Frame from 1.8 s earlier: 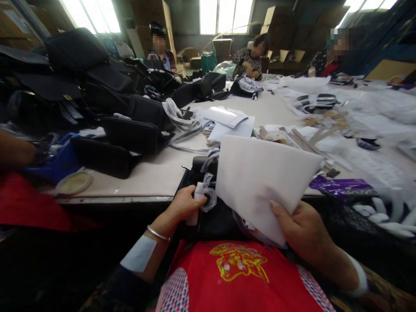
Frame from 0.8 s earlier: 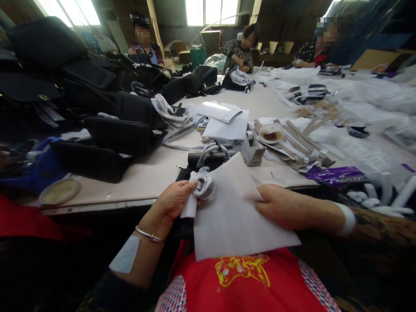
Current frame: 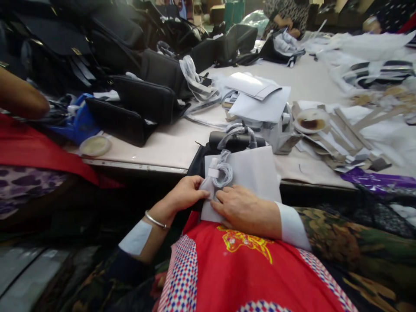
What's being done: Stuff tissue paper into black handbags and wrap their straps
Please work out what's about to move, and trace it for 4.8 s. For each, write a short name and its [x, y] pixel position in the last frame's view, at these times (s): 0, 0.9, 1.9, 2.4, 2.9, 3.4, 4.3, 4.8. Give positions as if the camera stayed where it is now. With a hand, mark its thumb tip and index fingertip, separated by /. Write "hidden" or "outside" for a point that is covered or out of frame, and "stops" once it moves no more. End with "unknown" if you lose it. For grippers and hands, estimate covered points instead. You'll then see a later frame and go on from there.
white foam sheet: [246, 180] [245, 172] [239, 172] [237, 176] [233, 181] [244, 184] [244, 191] [238, 188]
plastic-wrapped strap: [221, 173] [219, 161] [218, 169] [221, 169] stops
plastic-wrapped strap: hidden hidden hidden hidden hidden hidden [247, 167] [308, 166]
left hand: [211, 196]/[209, 192] [212, 183]/[207, 180] [203, 188]/[195, 197] [192, 194]/[191, 200] [191, 184]/[187, 188] [249, 160]/[256, 158] [234, 166]/[238, 171] [240, 161]/[242, 159]
right hand: [219, 221]/[216, 208] [217, 184]/[219, 188] [220, 219]/[210, 211] [230, 201]/[225, 200] [260, 188]/[253, 181] [267, 199]/[262, 175] [250, 189]/[258, 186] [300, 147]/[294, 152]

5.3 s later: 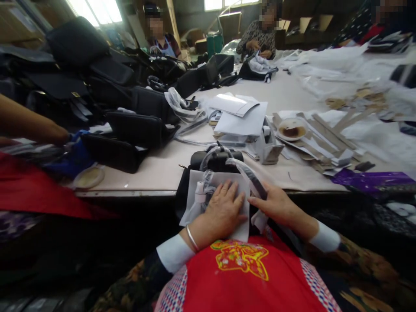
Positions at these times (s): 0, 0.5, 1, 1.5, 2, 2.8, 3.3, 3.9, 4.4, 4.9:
white foam sheet: [216, 204] [218, 204] [218, 200] [222, 201] [221, 198] [223, 194] [226, 198] stops
black handbag: [213, 191] [213, 191] [213, 191] [216, 190] [215, 187] [217, 182] [219, 186] stops
plastic-wrapped strap: [254, 180] [239, 174] [236, 170] [239, 164] [238, 158] [241, 162] [274, 160] [280, 128] [218, 121] [225, 125]
left hand: [245, 217]/[245, 198] [192, 182]/[189, 185] [187, 181]/[184, 185] [204, 175]/[199, 168] [198, 169]/[195, 163] [229, 185]/[224, 170] [293, 181]/[291, 185] [238, 108]/[265, 123] [232, 123]/[237, 128] [232, 115]/[238, 120]
right hand: [247, 197]/[249, 195] [239, 188]/[244, 193] [240, 183]/[245, 186] [235, 178]/[243, 180] [232, 167]/[238, 171] [244, 172]/[246, 171] [257, 140]/[257, 141] [280, 142]/[269, 150] [241, 138]/[236, 156] [238, 149]/[234, 166]

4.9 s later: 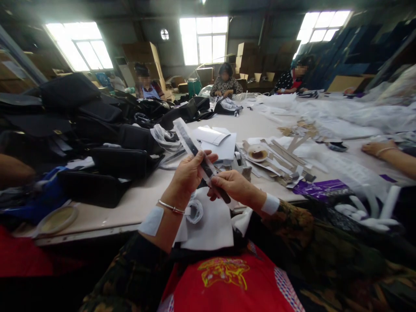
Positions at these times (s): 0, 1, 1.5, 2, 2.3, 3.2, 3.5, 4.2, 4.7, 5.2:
plastic-wrapped strap: [200, 159] [240, 182] [286, 153] [312, 150] [239, 169] [220, 166] [222, 170] [218, 166] [224, 167] [224, 171]
right hand: [209, 176]/[211, 189] [294, 223]/[300, 249] unknown

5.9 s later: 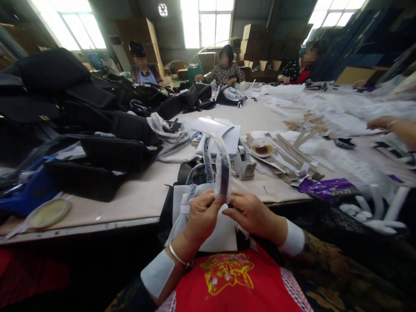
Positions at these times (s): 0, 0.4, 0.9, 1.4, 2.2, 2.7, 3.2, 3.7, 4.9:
plastic-wrapped strap: [220, 169] [219, 172] [217, 176] [208, 181] [209, 191] [213, 195] [211, 197] [208, 197] [211, 192]
left hand: [224, 199]/[225, 209] [225, 212]/[226, 218] [221, 204]/[223, 212] [213, 200]/[211, 210] [211, 202]/[207, 211] [221, 208]/[218, 218] [213, 214]/[216, 219] [207, 202]/[206, 213] [217, 197]/[219, 206]
right hand: [225, 207]/[228, 213] [224, 200]/[230, 207] [223, 210]/[222, 214] [218, 211]/[218, 217] [219, 215]/[223, 221] [221, 220]/[219, 221] [216, 204]/[221, 215] [212, 218]/[217, 221] [212, 193]/[219, 203]

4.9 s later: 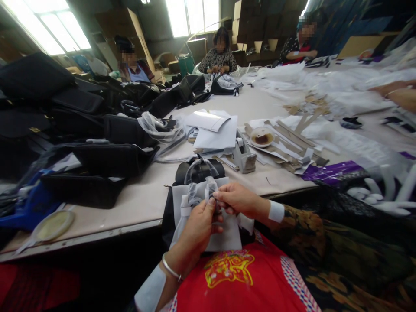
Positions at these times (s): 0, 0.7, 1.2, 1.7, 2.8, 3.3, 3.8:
white foam strap sleeve: [246, 223] [246, 223] [249, 217] [231, 222] [250, 216] [252, 210] [225, 208]
left hand: [217, 196]/[220, 204] [211, 192]/[210, 209] [216, 192]/[216, 206] [218, 198]/[219, 211] [222, 198]/[225, 208] [221, 198]/[225, 209] [224, 202]/[225, 213]
right hand: [212, 192]/[220, 202] [213, 183]/[210, 185] [255, 210]/[256, 228] [238, 238]/[238, 225] [254, 214]/[248, 212] [246, 220]/[245, 211] [231, 221]/[227, 221]

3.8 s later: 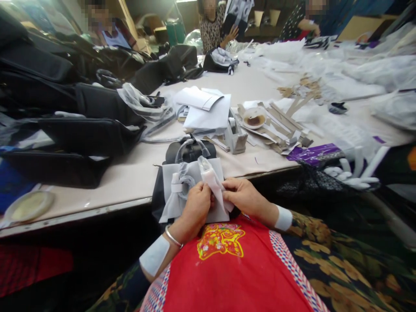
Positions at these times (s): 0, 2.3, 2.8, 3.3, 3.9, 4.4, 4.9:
white and brown paper strip: hidden hidden [294, 135] [295, 124] [257, 153] [234, 169] [258, 163]
right hand: [218, 195]/[215, 195] [228, 181]/[227, 183] [294, 135]/[294, 128] [304, 118]/[301, 125] unknown

